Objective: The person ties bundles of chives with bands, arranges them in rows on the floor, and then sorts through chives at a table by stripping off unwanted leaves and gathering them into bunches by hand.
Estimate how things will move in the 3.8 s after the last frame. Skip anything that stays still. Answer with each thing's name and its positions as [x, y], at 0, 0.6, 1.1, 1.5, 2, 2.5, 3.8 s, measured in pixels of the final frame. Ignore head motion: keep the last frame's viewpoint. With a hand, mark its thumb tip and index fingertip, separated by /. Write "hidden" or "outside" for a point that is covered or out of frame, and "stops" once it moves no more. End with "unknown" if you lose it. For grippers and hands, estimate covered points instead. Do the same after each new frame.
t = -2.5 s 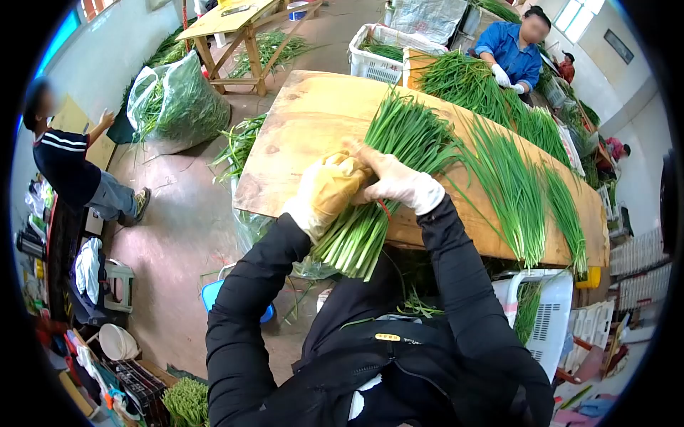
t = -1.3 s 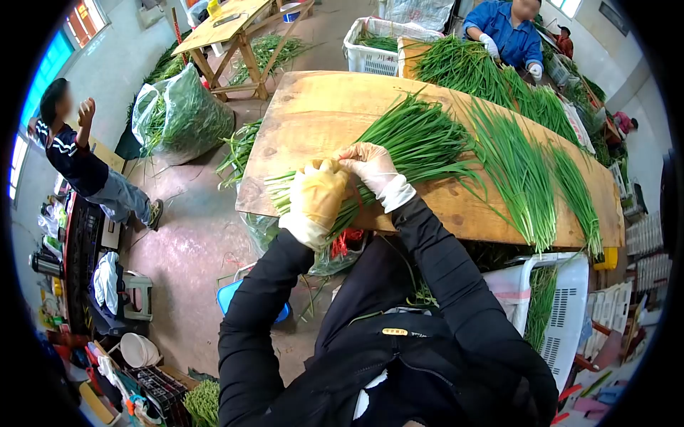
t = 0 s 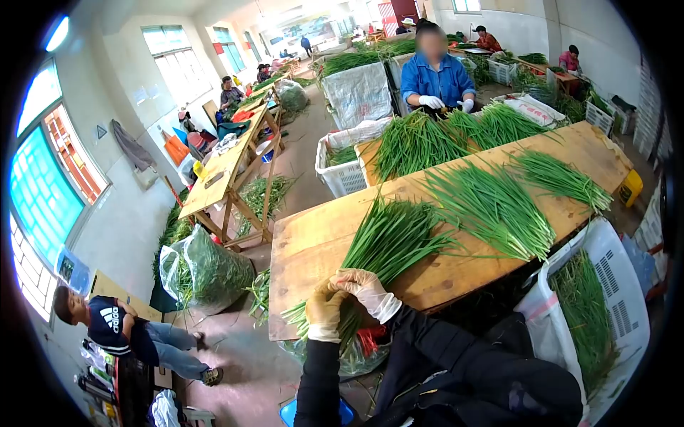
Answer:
chive bundle tied with red band: [374, 256] [372, 254] [372, 256] [369, 261] [371, 264] [370, 205] [349, 206]
left hand: [345, 293]/[339, 283] [363, 316]/[330, 284] [355, 309]/[331, 274] [361, 298]/[356, 289] [356, 274]/[359, 278] [384, 267]/[379, 254] [364, 292]/[324, 256]
right hand: [339, 283]/[338, 281] [334, 286]/[332, 284] [367, 285]/[362, 283] [359, 292]/[355, 290] [374, 263]/[366, 264] [410, 237]/[405, 215] [346, 311]/[338, 289]

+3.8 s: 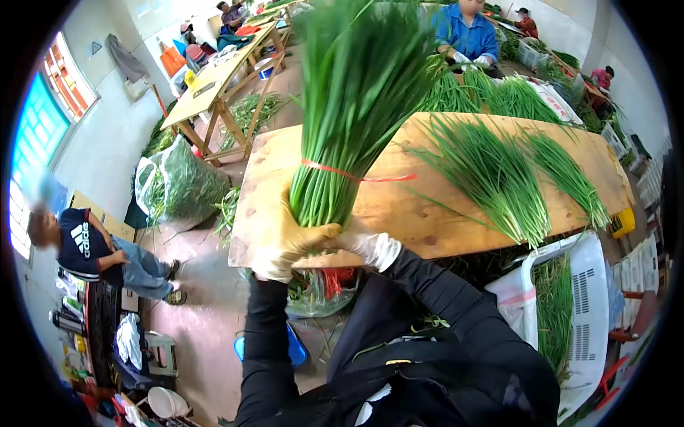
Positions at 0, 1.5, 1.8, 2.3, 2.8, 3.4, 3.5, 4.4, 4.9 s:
chive bundle tied with red band: [342, 123] [351, 183] [355, 184] [345, 190] [362, 213] [366, 208] [365, 206] [361, 211] [361, 217]
left hand: [340, 229]/[300, 177] [341, 248]/[305, 197] [335, 232]/[307, 195] [324, 225]/[311, 196] [306, 211]/[290, 186] [335, 267]/[316, 206] [335, 267]/[316, 206] [335, 247]/[317, 213] [345, 252]/[320, 215]
right hand: [314, 247]/[310, 219] [340, 220]/[344, 215] [338, 228]/[340, 222] [389, 188]/[365, 150] [381, 196]/[367, 167] [358, 237]/[352, 228] [356, 236]/[354, 228] [319, 225]/[325, 224] [326, 221]/[328, 218]

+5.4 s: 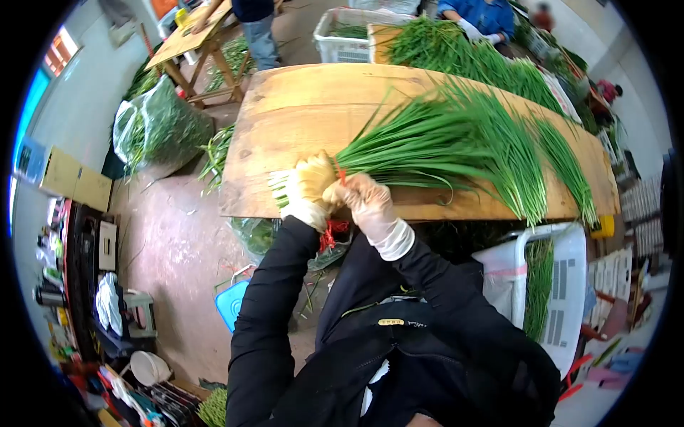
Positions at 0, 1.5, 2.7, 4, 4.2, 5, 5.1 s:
chive bundle tied with red band: [387, 155] [527, 112] outside outside stops
left hand: [335, 178]/[322, 162] [522, 179]/[513, 160] outside [517, 363]/[518, 352] [517, 385]/[529, 382] [495, 406]/[510, 405] [494, 409]/[510, 406]
right hand: [336, 189]/[338, 196] [523, 242]/[558, 199] outside outside outside outside outside

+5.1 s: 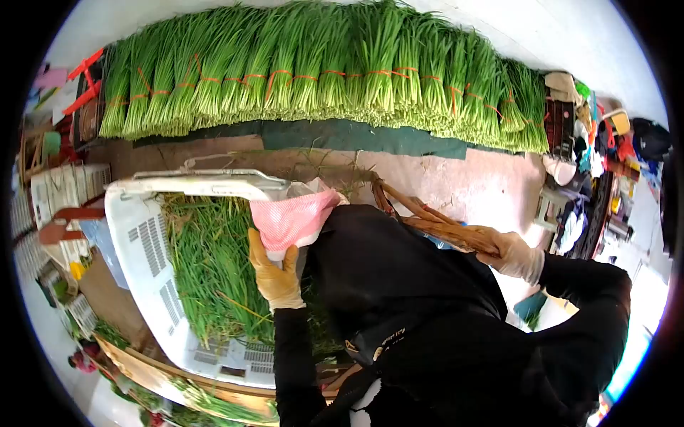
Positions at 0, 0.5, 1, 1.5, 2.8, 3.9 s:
left hand: [295, 245]/[254, 233] [292, 246]/[252, 232] [287, 249]/[252, 233] [293, 233]/[279, 208] [509, 107]/[492, 100] [536, 128]/[519, 115]
right hand: [481, 260]/[474, 229] [509, 292]/[508, 281] [518, 271]/[515, 266] [516, 271]/[512, 268] [542, 273]/[536, 270] [541, 125]/[545, 125]

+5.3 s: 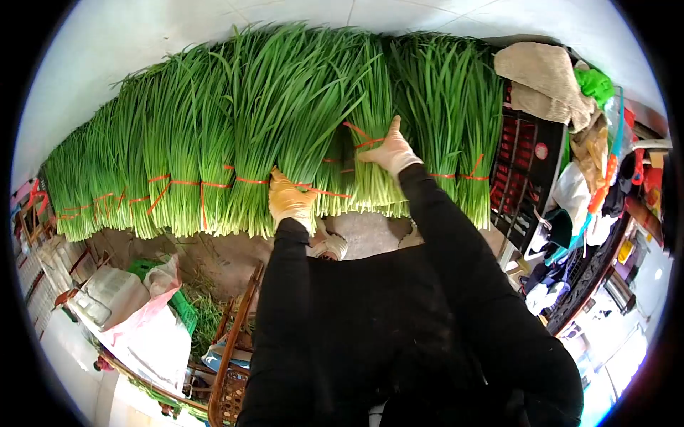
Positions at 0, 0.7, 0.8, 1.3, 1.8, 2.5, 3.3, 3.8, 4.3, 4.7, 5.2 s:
chive bundle tied with red band: [254, 144] [254, 144] [254, 144] [254, 144] [254, 144] [254, 144] [310, 131] [340, 135] [334, 137] [343, 138] [272, 152]
chive bundle tied with red band: [374, 123] [454, 291] [459, 254] [392, 148] [412, 146] [416, 150] stops
chive bundle tied with red band: [302, 147] [392, 308] [383, 284] [357, 141] [377, 140] [368, 152] stops
chive bundle tied with red band: [217, 155] [217, 155] [217, 155] [217, 155] [217, 155] [205, 152] [254, 146] [279, 141] [279, 139] [292, 141] [263, 161]
left hand: [316, 191]/[269, 168] [380, 385]/[371, 331] [379, 379]/[369, 309] [367, 194]/[327, 152] [385, 181]/[345, 140] [218, 182]/[184, 171] [274, 191]/[232, 159] [282, 181]/[250, 146] [287, 182]/[253, 142] [316, 181]/[273, 145] [269, 228]/[273, 224]
right hand: [360, 157]/[398, 119] [479, 369]/[472, 299] [479, 350]/[483, 264] [382, 185]/[426, 153] [396, 175]/[442, 145] [294, 201]/[318, 162] [296, 176]/[330, 148] [321, 183]/[368, 153] [317, 180]/[364, 151] [324, 176]/[369, 149] [271, 177]/[269, 154]

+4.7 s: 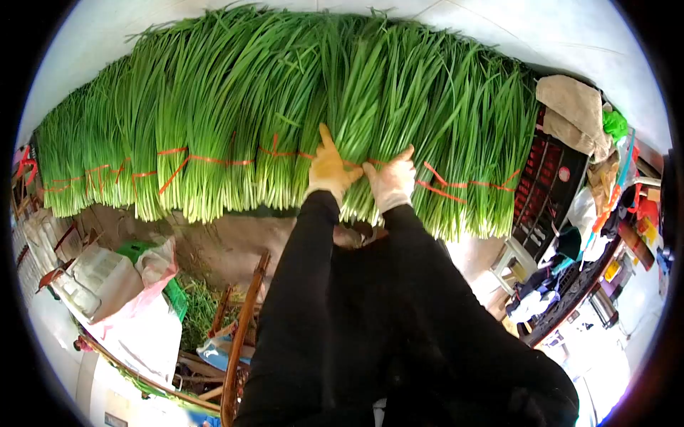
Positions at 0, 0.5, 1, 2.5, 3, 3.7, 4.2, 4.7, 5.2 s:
chive bundle tied with red band: [393, 133] [345, 134] stops
chive bundle tied with red band: [347, 128] [319, 146] [319, 146] hidden hidden hidden hidden hidden hidden
chive bundle tied with red band: [216, 130] [216, 130] [216, 130] [307, 125] [305, 125] [309, 124] [309, 126] [292, 130] [292, 130]
chive bundle tied with red band: [174, 126] [174, 126] [174, 126] [255, 130] [254, 128] [258, 130] [259, 131] [246, 140] [246, 140]
chive bundle tied with red band: [144, 149] [144, 149] [144, 149] [144, 149] [144, 149] [144, 149] [144, 149] [142, 148] [155, 139]
left hand: [362, 173]/[319, 128] [297, 218]/[297, 213] [238, 263]/[233, 263] [267, 170]/[223, 142] [262, 174]/[215, 135] [272, 164]/[222, 135] [274, 160]/[225, 135] [160, 160]/[116, 151] [165, 171]/[128, 148]
right hand: [367, 169]/[417, 148] [327, 165]/[327, 138] [325, 202]/[320, 165] [278, 165]/[328, 153] [278, 154]/[330, 143] [283, 160]/[333, 135] [284, 158]/[333, 129] [253, 185]/[254, 136] [259, 194]/[262, 151]

